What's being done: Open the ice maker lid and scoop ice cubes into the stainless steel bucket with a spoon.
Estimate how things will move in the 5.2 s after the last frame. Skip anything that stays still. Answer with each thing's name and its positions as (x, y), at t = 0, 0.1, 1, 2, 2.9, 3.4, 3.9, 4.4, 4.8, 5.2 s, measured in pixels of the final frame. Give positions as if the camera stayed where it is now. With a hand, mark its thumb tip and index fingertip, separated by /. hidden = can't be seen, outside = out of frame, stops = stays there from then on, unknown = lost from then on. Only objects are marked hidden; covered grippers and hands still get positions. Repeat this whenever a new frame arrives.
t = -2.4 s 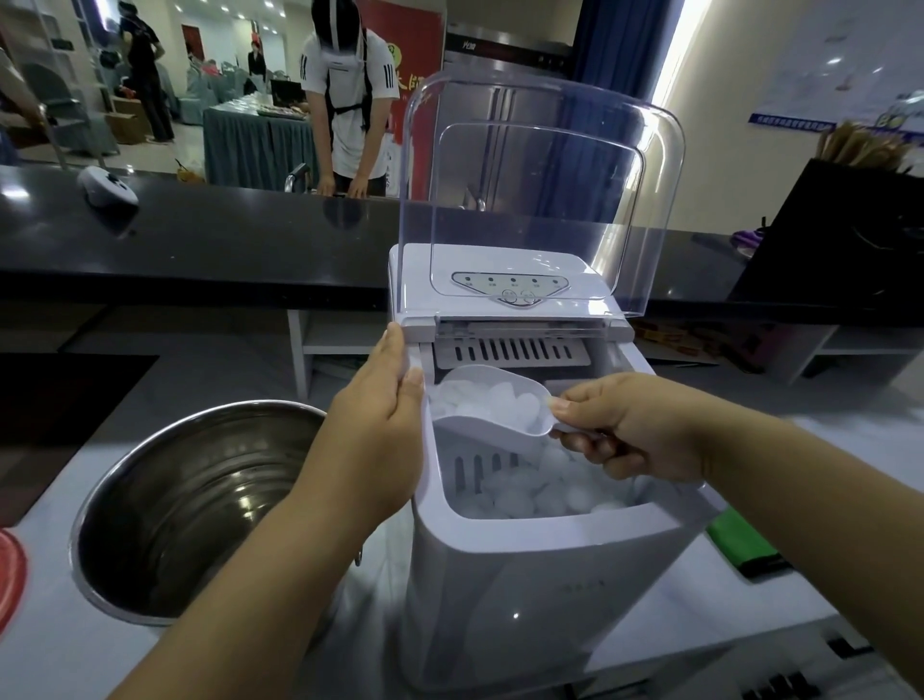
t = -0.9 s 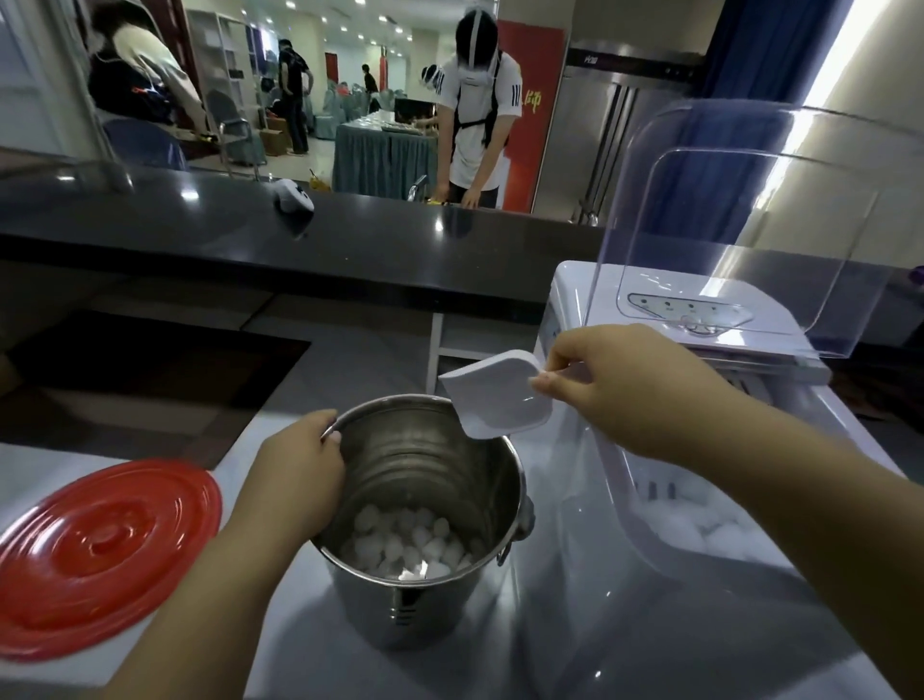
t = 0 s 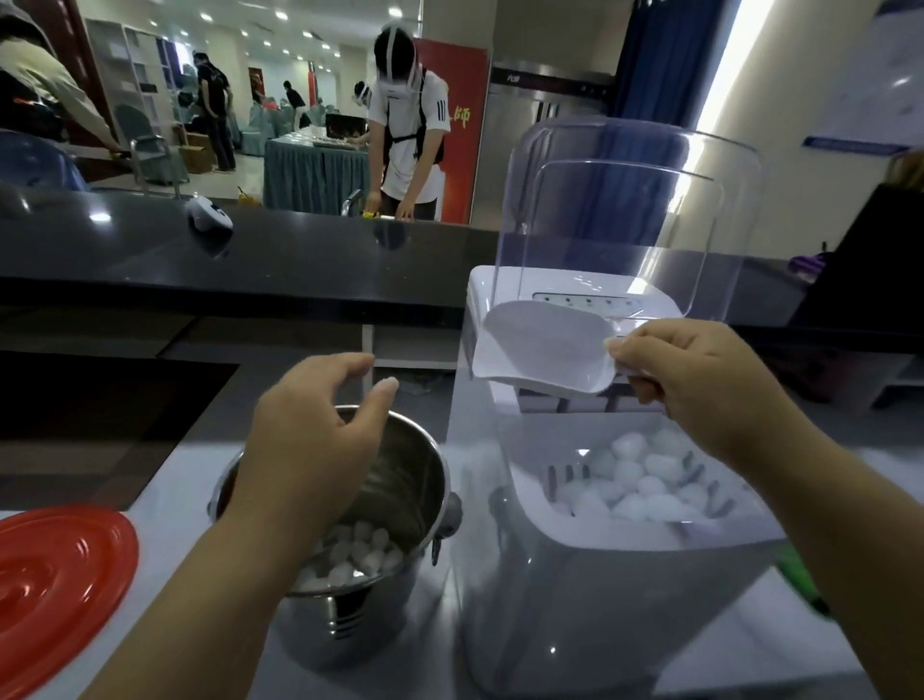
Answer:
white plastic ice scoop: (549, 348) (579, 359) (645, 464) (629, 454) (628, 460) (573, 461) (569, 452) (577, 414) (525, 350) (435, 379)
left hand: (388, 376)/(373, 343) (438, 372)/(419, 335) (520, 371)/(503, 330) (510, 370)/(488, 322) (509, 369)/(490, 321) (508, 368)/(493, 319) (503, 366)/(491, 318) (481, 362)/(501, 329) (384, 389)/(391, 374) (257, 445)/(249, 418)
right hand: (608, 333)/(618, 388) (638, 341)/(648, 389) (642, 421)/(683, 431) (660, 418)/(682, 447) (657, 423)/(685, 442) (603, 431)/(627, 447) (610, 435)/(631, 451) (623, 410)/(662, 427) (576, 350)/(597, 384) (466, 357)/(489, 390)

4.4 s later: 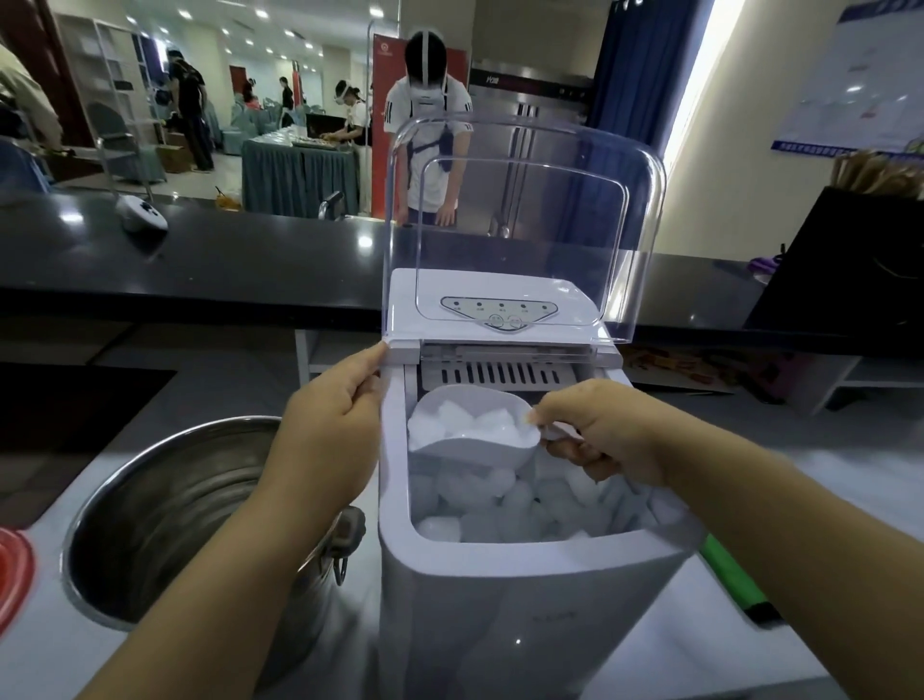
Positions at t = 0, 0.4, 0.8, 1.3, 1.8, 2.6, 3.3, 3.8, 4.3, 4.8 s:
white plastic ice scoop: (478, 426) (411, 359) (317, 391) (297, 404) (356, 342) (559, 435) (479, 481) (469, 482) (479, 442) (447, 375)
left hand: (372, 372)/(399, 337) (264, 401)/(275, 385) (135, 462)/(133, 432) (143, 464)/(149, 432) (184, 412)/(183, 371) (435, 382)/(401, 320) (415, 385)/(391, 325) (405, 382)/(395, 333) (387, 379)/(391, 338) (294, 393)/(321, 387)
right hand: (528, 421)/(560, 440) (467, 359)/(483, 395) (349, 367)/(376, 401) (317, 383)/(343, 389) (418, 332)/(426, 373) (586, 379)/(608, 393) (513, 443)/(540, 461) (509, 455)/(520, 479) (535, 438)/(538, 452) (504, 371)/(520, 394)

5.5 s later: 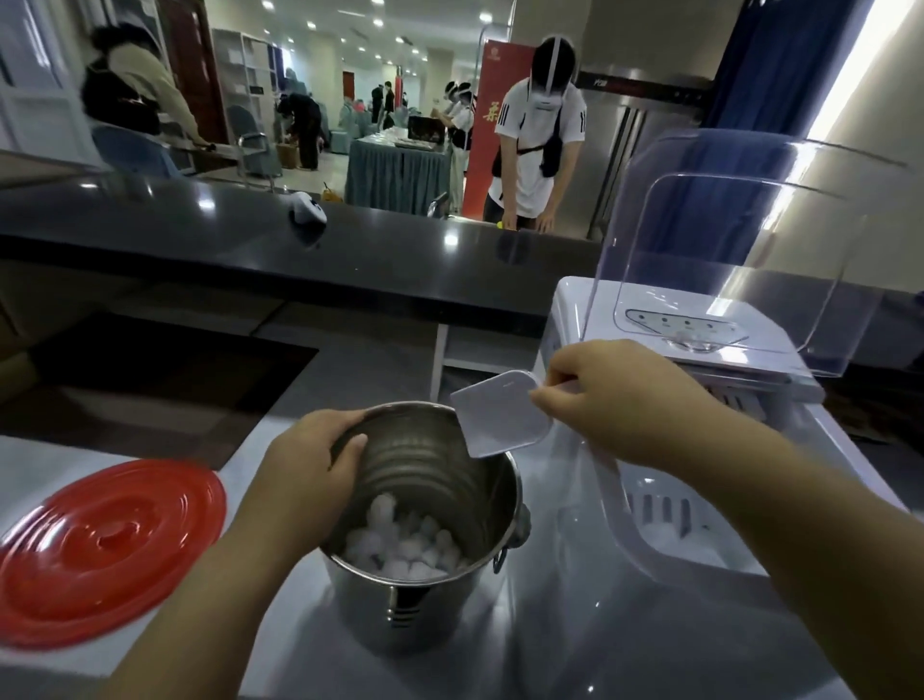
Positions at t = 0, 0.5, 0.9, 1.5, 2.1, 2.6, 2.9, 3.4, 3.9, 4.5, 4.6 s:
white plastic ice scoop: (504, 413) (486, 411) (538, 362) (717, 412) (765, 509) (694, 519) (701, 512) (659, 502) (649, 470) (662, 464) (666, 450)
left hand: (358, 432)/(373, 408) (371, 431)/(371, 404) (429, 393)/(420, 358) (663, 406)/(617, 343) (642, 423)/(595, 357) (633, 419)/(593, 360) (623, 414)/(587, 357) (601, 405)/(588, 360) (595, 402)/(588, 361) stops
right hand: (527, 383)/(545, 399) (514, 383)/(533, 403) (594, 349)/(598, 389) (782, 399)/(790, 437) (780, 469)/(825, 485) (719, 488)/(761, 503) (733, 481)/(778, 505) (697, 482)/(720, 513) (715, 462)/(720, 487) (724, 472)/(741, 497) (730, 463)/(750, 491)

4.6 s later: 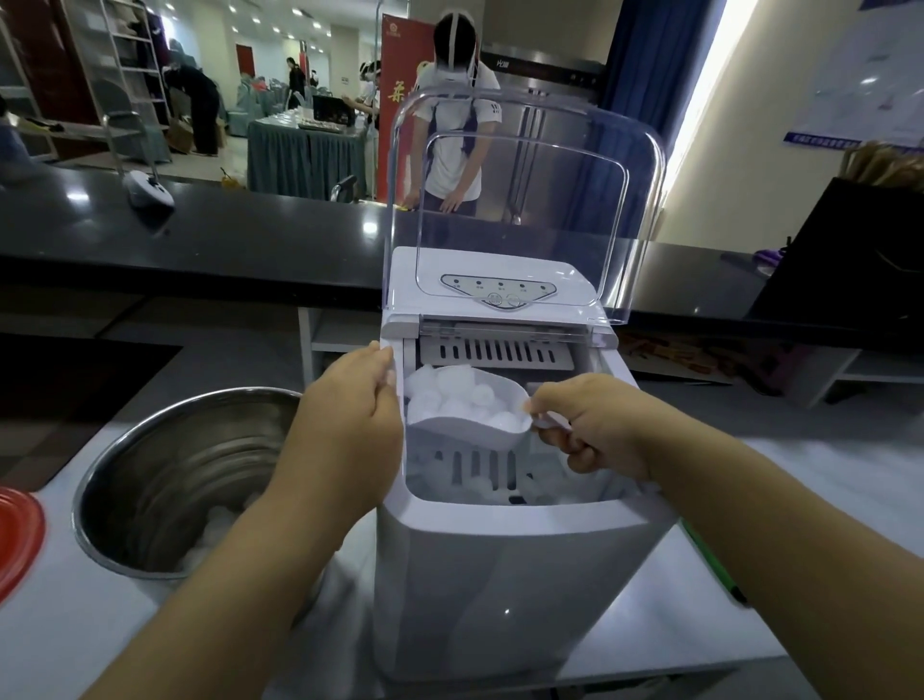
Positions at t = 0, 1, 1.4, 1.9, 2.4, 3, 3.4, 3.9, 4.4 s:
white plastic ice scoop: (472, 406) (495, 363) (394, 348) (308, 375) (279, 390) (354, 331) (475, 352) (555, 432) (515, 458)
left hand: (380, 361)/(389, 325) (372, 354)/(388, 336) (295, 379)/(303, 363) (159, 420)/(150, 396) (156, 415)/(178, 419) (198, 364)/(197, 333) (384, 358)/(380, 319) (428, 365)/(397, 312) (422, 365)/(398, 311)
right hand: (529, 411)/(540, 433) (549, 380)/(548, 408) (449, 347)/(455, 379) (343, 350)/(367, 383) (307, 361)/(330, 385) (417, 331)/(405, 365) (530, 344)/(540, 384) (576, 387)/(600, 395) (527, 417)/(565, 424)

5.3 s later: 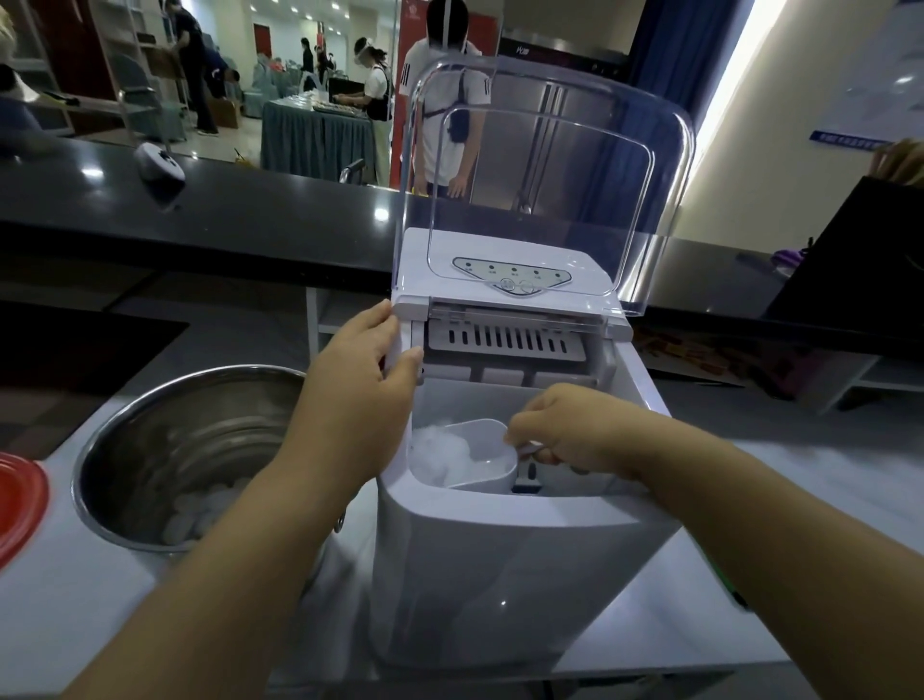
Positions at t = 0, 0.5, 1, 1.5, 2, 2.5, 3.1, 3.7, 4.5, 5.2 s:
white plastic ice scoop: (469, 453) (477, 409) (484, 382) (455, 332) (326, 334) (288, 356) (320, 292) (493, 328) (559, 442) (531, 451)
left hand: (410, 338)/(393, 293) (396, 335)/(408, 304) (389, 338)/(396, 303) (347, 354)/(367, 335) (169, 383)/(157, 350) (164, 393)/(174, 396) (152, 359)/(143, 330) (366, 338)/(362, 301) (438, 366)/(398, 300) (434, 363)/(394, 300)
right hand: (507, 433)/(523, 459) (534, 408)/(550, 433) (538, 394)/(541, 420) (515, 352)/(519, 384) (367, 312)/(384, 346) (309, 328)/(333, 336) (377, 287)/(378, 333) (558, 322)/(556, 364) (578, 402)/(598, 408) (557, 424)/(599, 429)

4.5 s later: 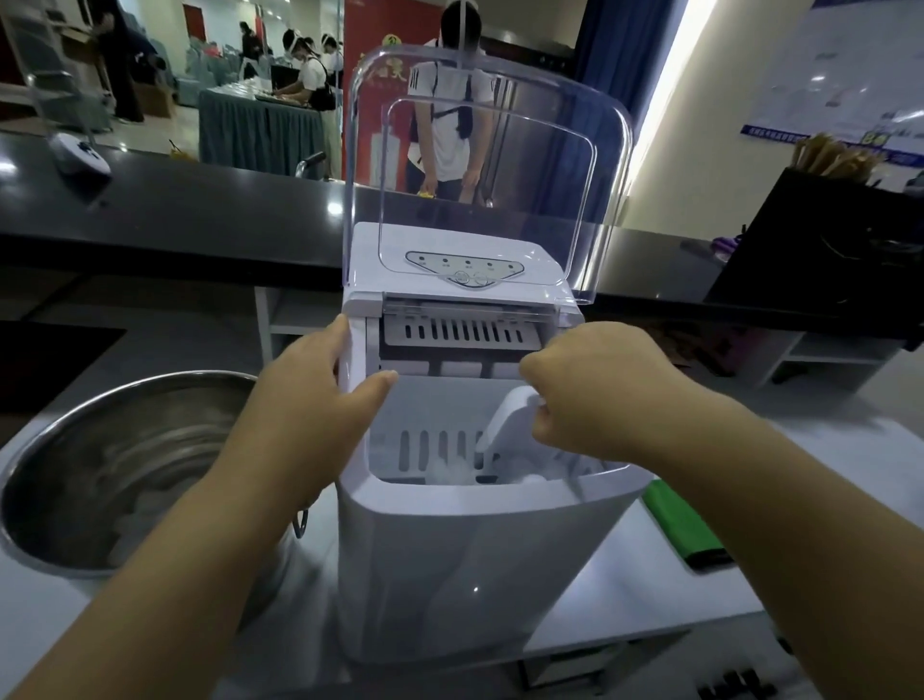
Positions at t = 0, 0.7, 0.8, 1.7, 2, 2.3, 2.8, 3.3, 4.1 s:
white plastic ice scoop: (517, 430) (491, 441) (492, 453) (436, 429) (438, 405) (443, 391) (435, 353) (271, 329) (237, 371)
left hand: (394, 362)/(349, 297) (389, 360)/(345, 297) (387, 357)/(348, 296) (340, 346)/(346, 305) (339, 348)/(349, 309) (341, 351)/(345, 317) (265, 335)/(290, 332) (82, 395)/(77, 373) (74, 417)/(79, 427)
right hand: (534, 390)/(552, 395) (514, 413)/(554, 415) (514, 427)/(549, 436) (481, 414)/(491, 435) (489, 406)/(502, 425) (496, 394)/(501, 419) (488, 363)/(495, 394) (337, 327)/(338, 355) (271, 342)/(298, 364)

